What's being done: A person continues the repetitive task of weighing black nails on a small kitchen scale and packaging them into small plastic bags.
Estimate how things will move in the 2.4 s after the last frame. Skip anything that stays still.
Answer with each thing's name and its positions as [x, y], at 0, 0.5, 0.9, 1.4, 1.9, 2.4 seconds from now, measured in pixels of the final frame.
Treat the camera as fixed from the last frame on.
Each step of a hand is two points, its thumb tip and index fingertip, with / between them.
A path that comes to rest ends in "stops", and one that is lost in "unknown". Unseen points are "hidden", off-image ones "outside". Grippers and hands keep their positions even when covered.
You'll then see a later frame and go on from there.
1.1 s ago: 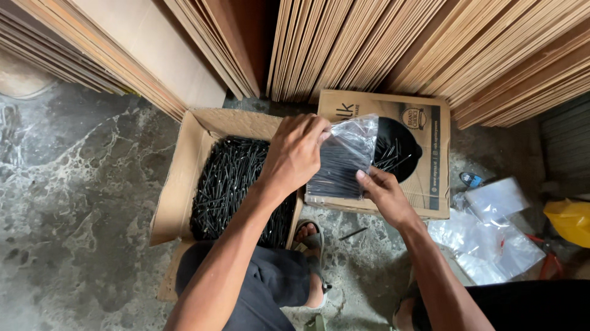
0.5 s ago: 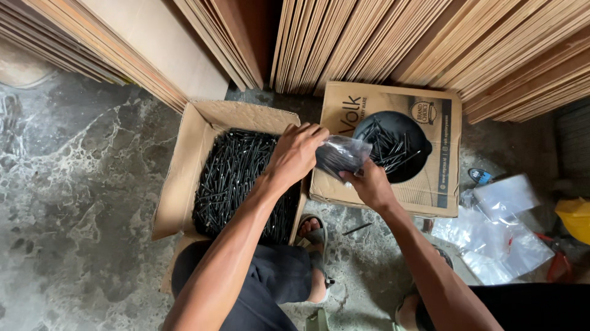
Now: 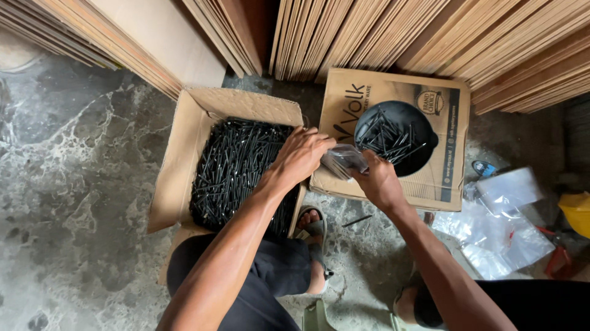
right hand: [349, 173]/[359, 158] [356, 159]/[355, 153] [371, 176]/[373, 165] [389, 168]/[393, 163] [387, 150]/[383, 151] [386, 139]/[390, 131]

